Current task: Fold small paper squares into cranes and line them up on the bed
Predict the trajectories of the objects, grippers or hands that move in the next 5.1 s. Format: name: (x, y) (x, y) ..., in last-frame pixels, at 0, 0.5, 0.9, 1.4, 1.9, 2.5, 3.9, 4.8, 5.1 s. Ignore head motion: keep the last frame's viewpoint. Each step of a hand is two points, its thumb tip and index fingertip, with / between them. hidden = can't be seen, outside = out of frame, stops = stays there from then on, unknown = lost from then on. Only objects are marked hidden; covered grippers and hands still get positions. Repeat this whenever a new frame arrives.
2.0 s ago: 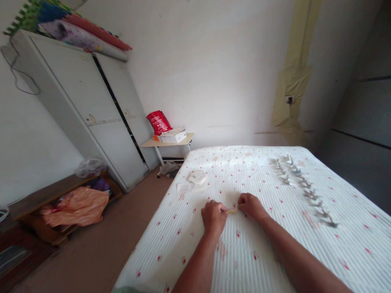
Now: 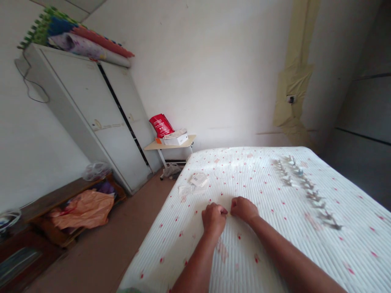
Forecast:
small folded white paper: (229, 213) (231, 213) (229, 215) (231, 214) (228, 212) (233, 215) (236, 214) stops
left hand: (222, 214)/(226, 214) (223, 215)/(226, 215) (227, 215)/(226, 214) (224, 215)/(226, 214) (226, 216)/(225, 210) (226, 217)/(231, 219) (231, 214)/(229, 217) (226, 215)/(229, 217) (226, 216)/(228, 217)
right hand: (236, 211)/(233, 211) (242, 205)/(240, 207) (235, 214)/(233, 215) (240, 212)/(237, 214) (236, 212)/(234, 213) (243, 216)/(238, 220) (249, 214)/(245, 214) (248, 209)/(244, 210) (248, 209)/(244, 211)

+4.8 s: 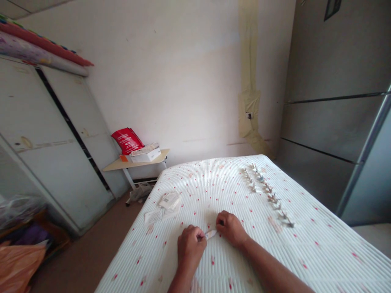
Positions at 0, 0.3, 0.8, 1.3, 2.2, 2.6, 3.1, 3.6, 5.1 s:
right hand: (221, 225)/(218, 227) (221, 225)/(218, 228) (221, 225)/(218, 228) (215, 230)/(213, 230) (214, 229)/(214, 229) (219, 227)/(217, 229) (213, 232)/(216, 229) (220, 230)/(217, 229) (215, 233)/(212, 236)

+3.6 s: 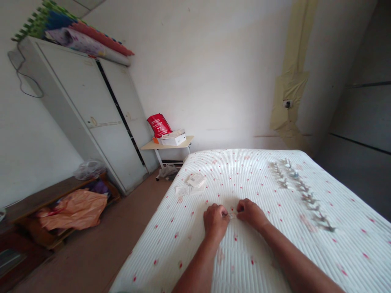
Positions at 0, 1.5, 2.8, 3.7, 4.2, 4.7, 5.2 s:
small folded white paper: (232, 214) (235, 218) (236, 223) (233, 216) stops
left hand: (227, 217)/(226, 215) (227, 217)/(230, 219) (227, 221)/(229, 223) (226, 217)/(227, 218) (227, 218)/(230, 219) (229, 217)/(231, 220) (228, 217)/(229, 217)
right hand: (242, 215)/(239, 213) (238, 215)/(234, 218) (238, 220)/(236, 225) (238, 220)/(238, 219) (234, 218)/(236, 224) (238, 219)/(242, 224) (242, 218)/(239, 220)

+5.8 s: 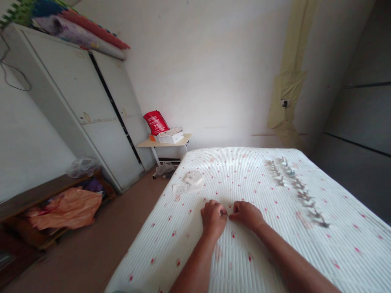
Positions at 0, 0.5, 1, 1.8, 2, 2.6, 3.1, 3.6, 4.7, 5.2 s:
small folded white paper: (229, 216) (230, 217) (231, 217) (229, 216) (228, 216) (226, 210) (225, 203) (225, 205) stops
left hand: (223, 215)/(224, 214) (223, 215)/(225, 215) (227, 216)/(225, 215) (224, 218)/(225, 215) (223, 218)/(225, 215) (222, 211)/(224, 211) (218, 204)/(218, 206) (219, 208)/(222, 208) (219, 209)/(224, 211) (220, 209)/(224, 212)
right hand: (234, 216)/(236, 215) (240, 217)/(237, 215) (241, 217)/(237, 216) (239, 219)/(235, 215) (236, 215)/(233, 213) (233, 213)/(233, 214) (233, 207)/(231, 203) (233, 208)/(231, 206) (232, 206)/(232, 208) (230, 207)/(228, 209)

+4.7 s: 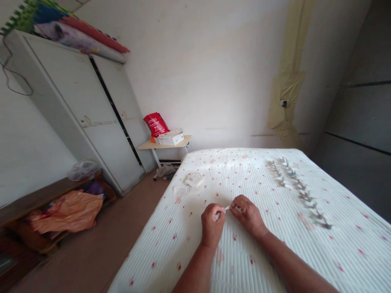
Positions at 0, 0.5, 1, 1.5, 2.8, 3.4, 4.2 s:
right hand: (233, 208)/(233, 209) (230, 209)/(229, 211) (229, 209)/(228, 213) (230, 211)/(230, 216) (231, 212)/(232, 219) (232, 212)/(233, 220) (236, 219)/(233, 222)

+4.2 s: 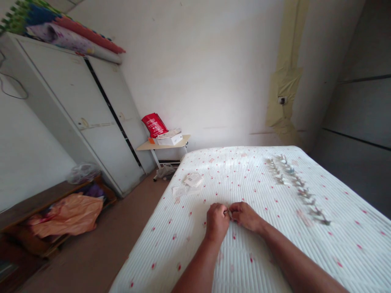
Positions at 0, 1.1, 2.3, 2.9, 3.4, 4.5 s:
left hand: (222, 212)/(228, 214) (223, 211)/(228, 210) (224, 214)/(225, 209) (223, 215)/(224, 207) (223, 215)/(225, 206) (224, 208)/(225, 211)
right hand: (236, 218)/(232, 221) (236, 214)/(233, 218) (233, 218)/(231, 220) (230, 216)/(230, 220) (230, 215)/(231, 221) (230, 214)/(229, 214)

